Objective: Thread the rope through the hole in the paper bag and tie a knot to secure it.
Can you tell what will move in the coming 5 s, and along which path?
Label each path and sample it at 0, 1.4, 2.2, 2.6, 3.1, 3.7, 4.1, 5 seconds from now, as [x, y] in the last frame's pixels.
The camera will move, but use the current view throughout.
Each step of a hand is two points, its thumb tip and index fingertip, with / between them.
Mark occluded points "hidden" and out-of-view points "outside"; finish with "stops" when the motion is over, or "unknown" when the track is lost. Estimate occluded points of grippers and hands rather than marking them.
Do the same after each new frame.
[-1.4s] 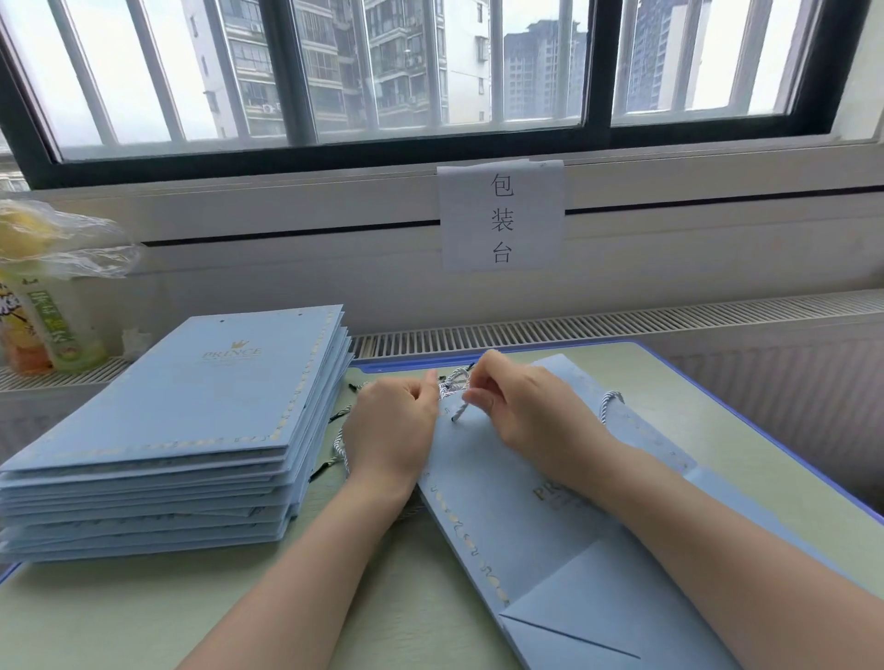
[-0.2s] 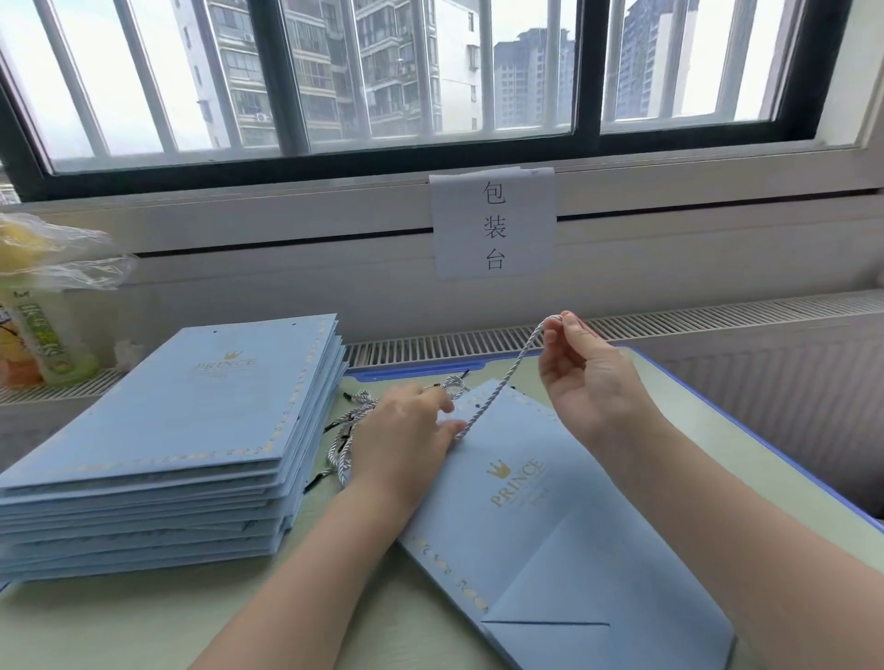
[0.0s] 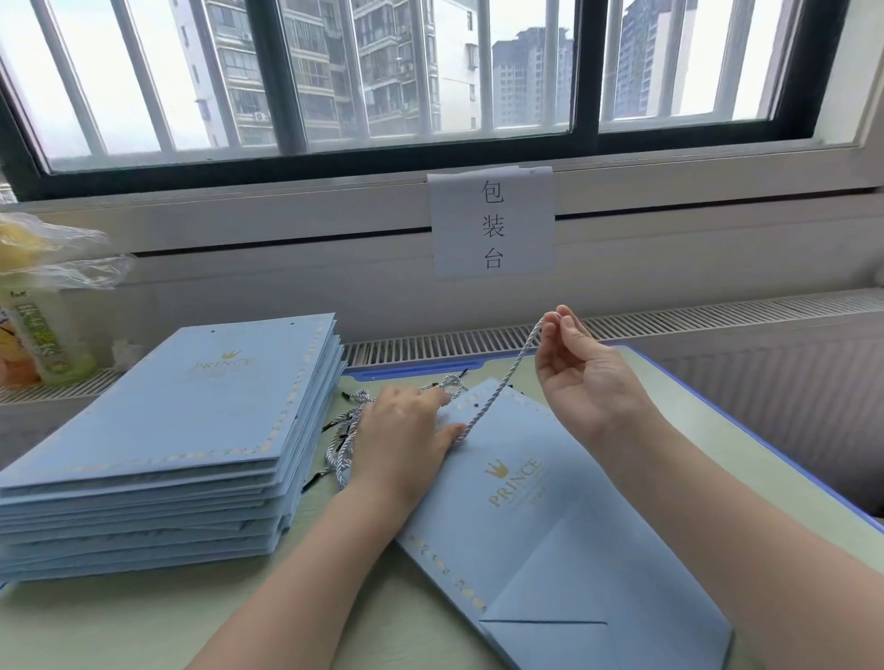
light blue paper bag: [559, 532] [560, 562] [540, 550] [535, 542] [537, 541] [534, 542] [536, 548] [550, 527]
twisted rope handle: [508, 373] [494, 465] [459, 449] [461, 452] [460, 453] [462, 458] [465, 456] [518, 414]
left hand: [462, 411]/[450, 382] [449, 420]/[445, 429] [448, 419]/[460, 420] [445, 426]/[466, 418] [455, 429]/[465, 434] [456, 419]/[464, 427] [453, 412]/[461, 424] [461, 399]/[449, 422]
right hand: [555, 321]/[556, 310] [482, 407]/[471, 412] [449, 418]/[462, 423] [443, 408]/[457, 414] [441, 410]/[464, 415] [446, 422]/[455, 419] [453, 413]/[458, 408] [531, 337]/[517, 338]

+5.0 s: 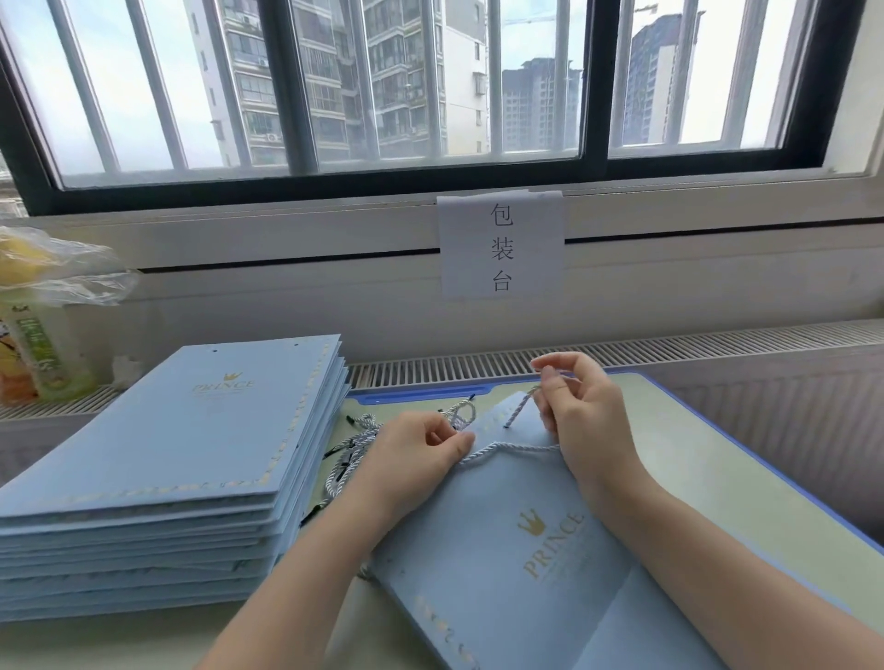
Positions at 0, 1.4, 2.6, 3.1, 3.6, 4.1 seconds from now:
light blue paper bag: [566, 573] [523, 546] [548, 591] [537, 547] [501, 491] [489, 343]
twisted rope handle: [532, 448] [530, 428] [537, 485] [476, 393] [441, 418] [467, 314]
left hand: [470, 429]/[458, 454] [406, 403]/[414, 396] [452, 399]/[440, 418] [438, 407]/[447, 412] [369, 378]/[373, 381] [426, 338]/[476, 347]
right hand: [545, 366]/[531, 367] [553, 338]/[549, 347] [544, 382]/[579, 431] [496, 405]/[489, 399] [442, 443]/[469, 449] [505, 413]/[483, 357]

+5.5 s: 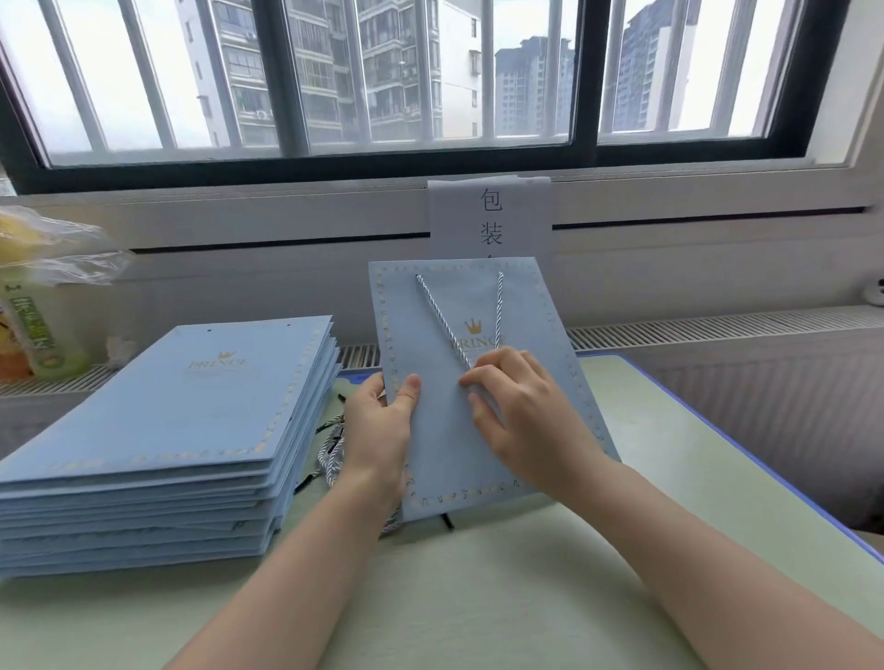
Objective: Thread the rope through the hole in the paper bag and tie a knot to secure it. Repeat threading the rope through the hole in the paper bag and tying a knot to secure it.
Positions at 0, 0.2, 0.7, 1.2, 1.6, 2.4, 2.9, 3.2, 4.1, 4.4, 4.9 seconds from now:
light blue paper bag: [483, 380] [460, 364] [412, 351] [466, 318] [588, 315] [581, 360] [581, 379] stops
light blue paper bag: [180, 398] [180, 398] [180, 398] [180, 398] [180, 398] [180, 398] [180, 398] [180, 398] [180, 398] [168, 400] [335, 395]
twisted rope handle: hidden hidden hidden hidden hidden hidden hidden [468, 440] [493, 375] [452, 398] [490, 415]
left hand: [416, 375]/[424, 373] [391, 368]/[403, 367] [345, 366]/[366, 366] [412, 346]/[417, 342] [444, 412]/[457, 396] [455, 421]/[468, 406] [442, 424]/[435, 410] [447, 422]/[440, 418] [299, 397]/[266, 368] [280, 391]/[269, 402] [437, 447]/[428, 424]
right hand: [473, 390]/[466, 384] [491, 378]/[483, 353] [511, 386]/[516, 378] [500, 375]/[484, 367] [596, 355]/[586, 350] [578, 401]/[601, 390] [467, 416]/[462, 415] [446, 439]/[450, 424] [517, 346]/[506, 333] [466, 396]/[445, 400] [488, 355]/[449, 376]

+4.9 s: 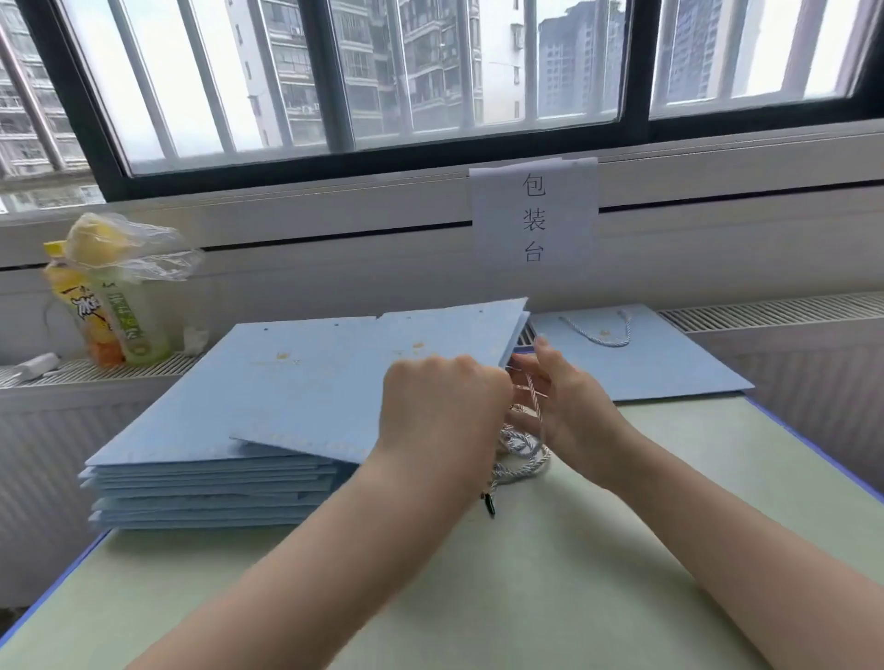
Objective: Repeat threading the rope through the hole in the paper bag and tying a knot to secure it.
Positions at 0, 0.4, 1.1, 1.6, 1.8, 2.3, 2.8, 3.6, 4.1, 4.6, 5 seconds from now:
light blue paper bag: [387, 380] [540, 399] [543, 485] [577, 533] [570, 537] [574, 550] [569, 549] [570, 555] [568, 547] stops
twisted rope handle: [533, 401] [565, 374] [622, 325] [541, 410] [544, 437] [560, 458] [576, 507] [572, 511] [569, 525] [576, 540] [561, 515]
left hand: [481, 430]/[472, 408] [490, 378]/[478, 355] [450, 407]/[457, 388] [467, 386]/[456, 379] [459, 398]/[432, 368] [455, 391]/[459, 393] [473, 374]/[486, 386] [432, 378]/[444, 378] [424, 383]/[448, 379] [431, 379]/[458, 378] [407, 345]/[438, 358]
right hand: [531, 342]/[492, 363] [602, 327]/[586, 349] [629, 287]/[614, 268] [495, 336]/[496, 335] [508, 359]/[488, 364] [537, 356]/[508, 356] [475, 387]/[475, 389] [500, 371]/[494, 381] [468, 383]/[475, 387] [458, 388]/[468, 393] [458, 388]/[455, 369]

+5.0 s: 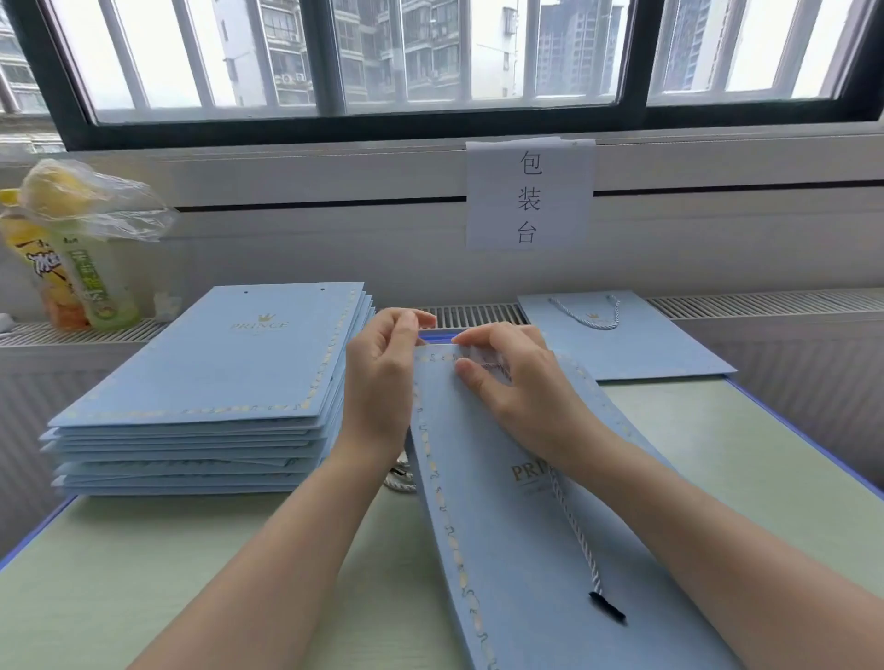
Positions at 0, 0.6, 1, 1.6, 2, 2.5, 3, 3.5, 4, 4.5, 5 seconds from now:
light blue paper bag: [559, 518] [552, 525] [550, 517] [569, 527] [571, 529] [570, 529] [571, 532] [563, 549] [564, 549] [558, 555] [550, 560]
twisted rope handle: [557, 486] [556, 497] [565, 497] [552, 361] [537, 327] [541, 345] [553, 330] [536, 376] [533, 421] [519, 433] [484, 434]
left hand: [406, 311]/[438, 326] [421, 309]/[421, 380] [419, 317]/[393, 374] [453, 372]/[439, 373] [497, 397]/[489, 407] [459, 366]/[425, 410] [465, 359]/[460, 370] [471, 391]/[467, 382] [470, 381]/[474, 391] [492, 414]/[480, 389] [446, 385]/[455, 405]
right hand: [457, 358]/[453, 339] [448, 376]/[455, 372] [454, 371]/[463, 367] [519, 313]/[513, 319] [548, 318]/[525, 305] [594, 319]/[590, 297] [582, 303]/[568, 291] [554, 312]/[538, 310] [538, 355]/[537, 369] [495, 387]/[502, 394] [470, 388]/[479, 392]

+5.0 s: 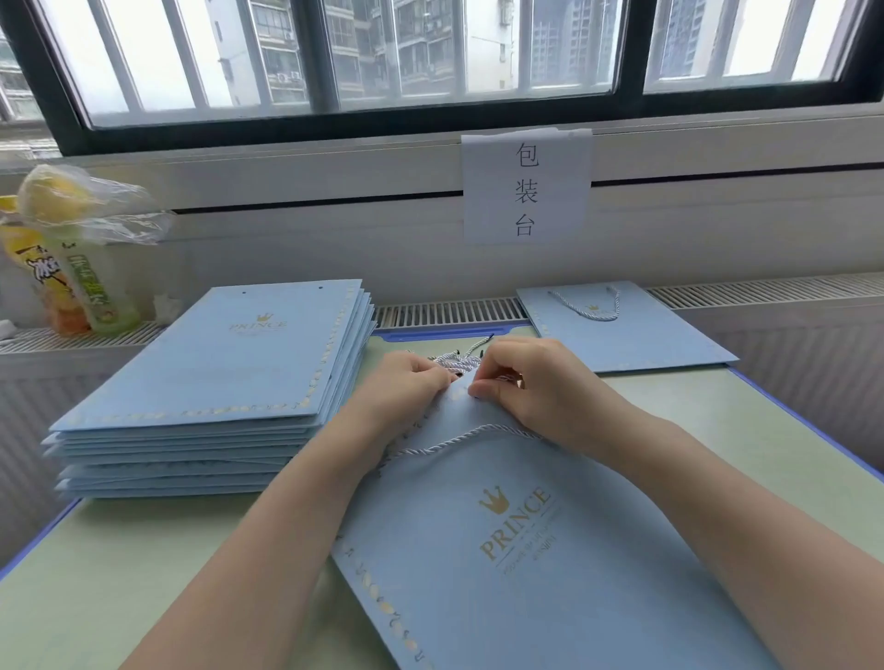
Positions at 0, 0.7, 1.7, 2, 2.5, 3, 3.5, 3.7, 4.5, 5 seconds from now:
light blue paper bag: [552, 553] [550, 556] [584, 509] [613, 494] [519, 434] [465, 328] [525, 297] [483, 283] [368, 294] [388, 328]
twisted rope handle: [483, 428] [487, 438] [560, 359] [567, 355] [507, 348] [459, 283] [468, 296] [405, 280] hidden hidden
twisted rope handle: hidden hidden hidden hidden hidden hidden hidden hidden [537, 395] [549, 369]
left hand: [444, 380]/[454, 400] [465, 361]/[474, 404] [454, 347]/[447, 354] [459, 348]/[458, 372] [354, 323]/[350, 351] [295, 305]/[312, 315] [392, 301]/[373, 277] [365, 279]/[422, 277] [348, 320]/[351, 297] [353, 336]/[351, 327]
right hand: [469, 383]/[478, 386] [459, 396]/[467, 389] [600, 276]/[593, 272] [625, 249]/[617, 244] [552, 299]/[539, 292] [593, 302]/[602, 312] [629, 239]/[622, 253] [556, 266]/[560, 277] [532, 371]/[553, 340] [567, 323]/[562, 326]

